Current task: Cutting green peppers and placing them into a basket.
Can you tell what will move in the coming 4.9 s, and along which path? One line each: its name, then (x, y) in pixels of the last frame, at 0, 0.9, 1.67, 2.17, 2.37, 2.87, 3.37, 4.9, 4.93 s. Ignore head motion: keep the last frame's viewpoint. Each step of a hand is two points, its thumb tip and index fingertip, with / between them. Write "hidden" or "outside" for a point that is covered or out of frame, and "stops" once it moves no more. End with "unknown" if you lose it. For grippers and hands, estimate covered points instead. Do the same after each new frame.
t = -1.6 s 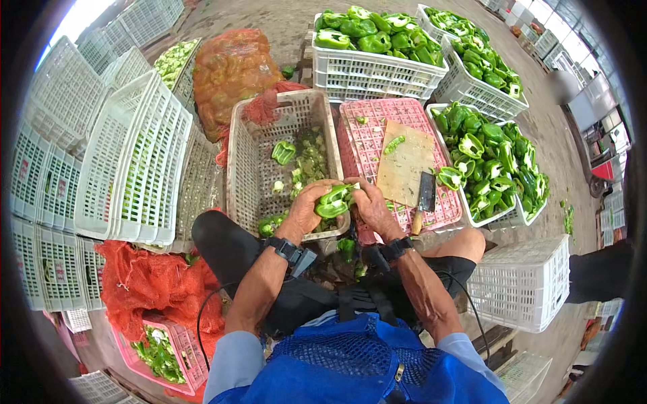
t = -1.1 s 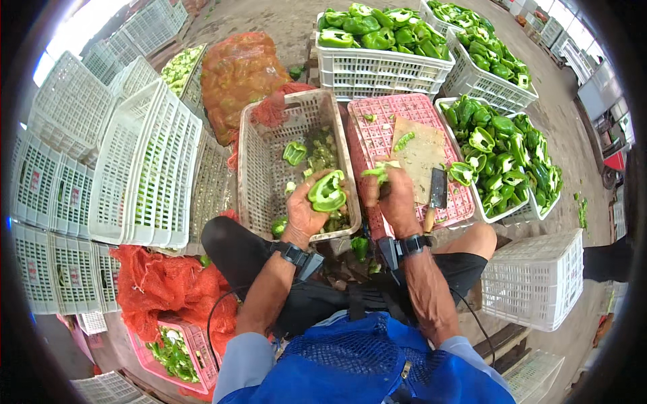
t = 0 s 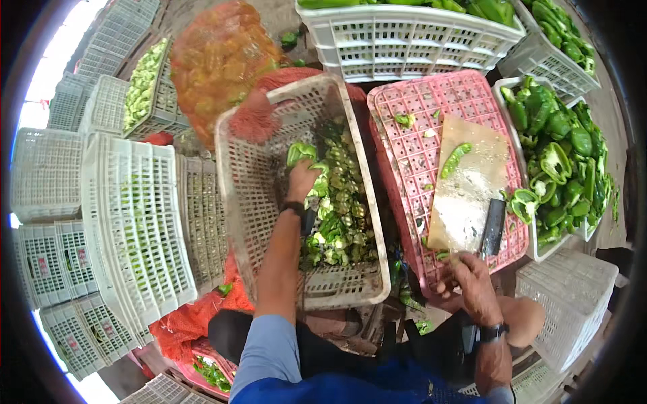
green pepper half: (319, 182) (316, 188) (229, 193) hidden hidden hidden hidden hidden hidden
green pepper half: (301, 155) (309, 161) (201, 157) hidden hidden hidden hidden hidden hidden
left hand: (319, 169)/(311, 162) (302, 163)/(298, 158) (191, 182)/(210, 147) (97, 243)/(91, 230) (128, 248)/(134, 227) (368, 296)/(369, 274) (419, 282)/(421, 242) (377, 296)/(388, 310) (378, 300)/(388, 313)
right hand: (453, 264)/(446, 265) (441, 280)/(439, 277) (436, 262)/(433, 262) (487, 278)/(478, 269) (559, 231)/(551, 226) (578, 178)/(586, 184) (548, 176)/(553, 171) (382, 298)/(395, 287) (384, 299)/(395, 286)

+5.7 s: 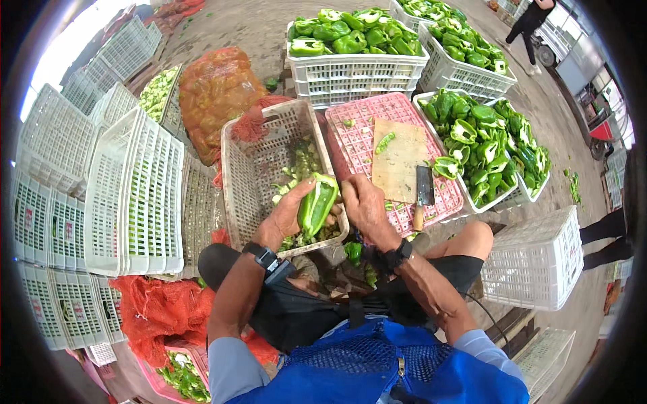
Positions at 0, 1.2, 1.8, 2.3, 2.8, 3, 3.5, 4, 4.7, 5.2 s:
green pepper half: (446, 168) (444, 173) (357, 230) (353, 232) (356, 223) (355, 233) (341, 218) (305, 192) (327, 196) (90, 174)
left hand: (312, 179)/(334, 185) (195, 163)/(197, 146) (361, 204)/(366, 206) (364, 207)/(370, 209) (356, 200)/(368, 204) (359, 207)/(365, 207) (339, 197)/(344, 196) (300, 178)/(301, 170) (320, 185)/(316, 170) (102, 169)/(100, 160)
right hand: (344, 189)/(345, 183) (446, 178)/(442, 185) (359, 227)/(369, 217) (361, 222)/(368, 217) (375, 207)/(371, 214) (359, 214)/(362, 208) (372, 207)/(372, 208) (349, 186)/(346, 184) (417, 193)/(414, 196) (420, 184)/(415, 188)

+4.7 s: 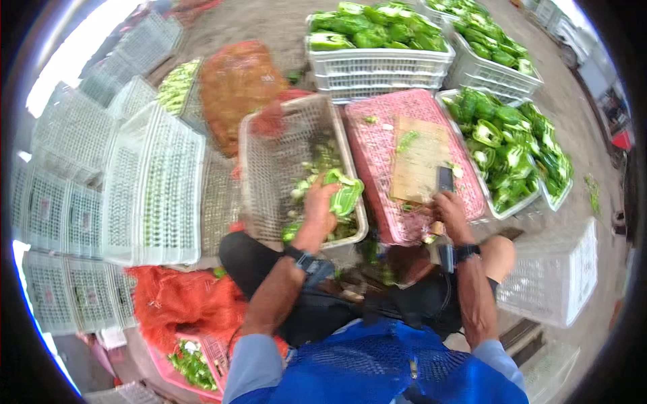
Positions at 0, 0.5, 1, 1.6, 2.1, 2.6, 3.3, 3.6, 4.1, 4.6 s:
green pepper half: (344, 195) (105, 168) hidden hidden hidden hidden hidden hidden hidden hidden
long green pepper half: hidden hidden hidden hidden (502, 146) (375, 185) (365, 183) (366, 184) (360, 179) (345, 173)
left hand: (337, 184)/(333, 168) (118, 163)/(116, 155) (349, 201)/(349, 193) (364, 207)/(362, 195) (373, 211)/(369, 201) (360, 160)/(383, 165) (375, 195)/(378, 171) (374, 195)/(378, 176) (350, 166)/(360, 157) (314, 147)/(340, 147)
right hand: (436, 195)/(433, 198) (440, 186)/(435, 190) (503, 159)/(511, 162) (492, 160)/(502, 159) (495, 150)/(502, 155) (397, 202)/(393, 190) (366, 191)/(368, 189) (361, 189)/(362, 179) (375, 187)/(371, 182) (385, 188)/(368, 176)

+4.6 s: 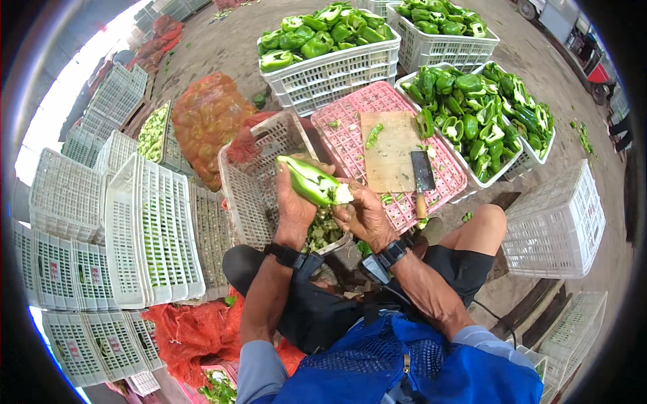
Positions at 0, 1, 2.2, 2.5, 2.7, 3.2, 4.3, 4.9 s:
long green pepper half: (312, 182) (317, 208) (329, 223) (330, 226) (326, 227) (316, 236) (308, 218) (129, 238)
green pepper half: (426, 122) (427, 120) (348, 200) (351, 208) (353, 217) (347, 230) (307, 203) (120, 222)
left hand: (277, 165)/(302, 159) (321, 196)/(321, 184) (348, 196)/(349, 181) (354, 207)/(356, 186) (351, 214)/(355, 196) (335, 232)/(346, 207) (300, 179)/(308, 179) (106, 230)/(104, 226)
right hand: (354, 187)/(336, 180) (426, 129)/(433, 133) (357, 196)/(361, 181) (359, 207)/(361, 187) (358, 211)/(366, 194) (360, 187)/(352, 195) (313, 198)/(316, 182) (376, 180)/(375, 185)

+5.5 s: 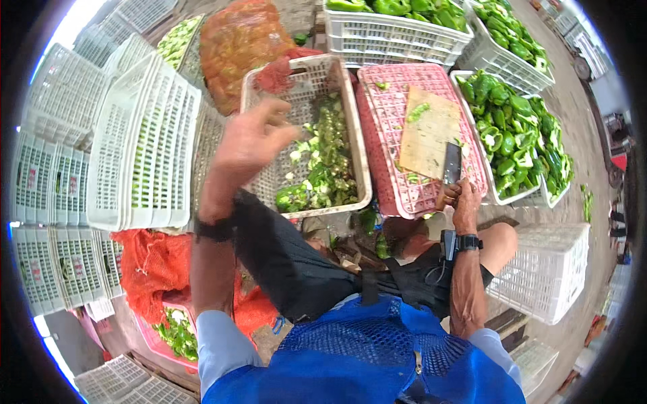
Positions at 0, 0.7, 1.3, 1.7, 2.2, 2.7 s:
pink plastic crate: (421, 136) (415, 136) (413, 138) (410, 139) (412, 142) (413, 163)
thin tan cutting board: (430, 133) (430, 133) (428, 134) (428, 135) (433, 139) (434, 162)
cleaver with wooden handle: (452, 168) (452, 168) (450, 171) (450, 171) (457, 175) (462, 200)
left hand: (291, 132)/(284, 110) (362, 190)/(363, 157) (382, 186)/(376, 166) (392, 178)/(379, 168) (392, 184)/(380, 173) (383, 171)/(374, 173)
right hand: (464, 177)/(459, 182) (460, 196)/(450, 200) (456, 194)/(447, 201) (452, 193)/(441, 202) (462, 193)/(450, 206) (469, 220)/(461, 229)

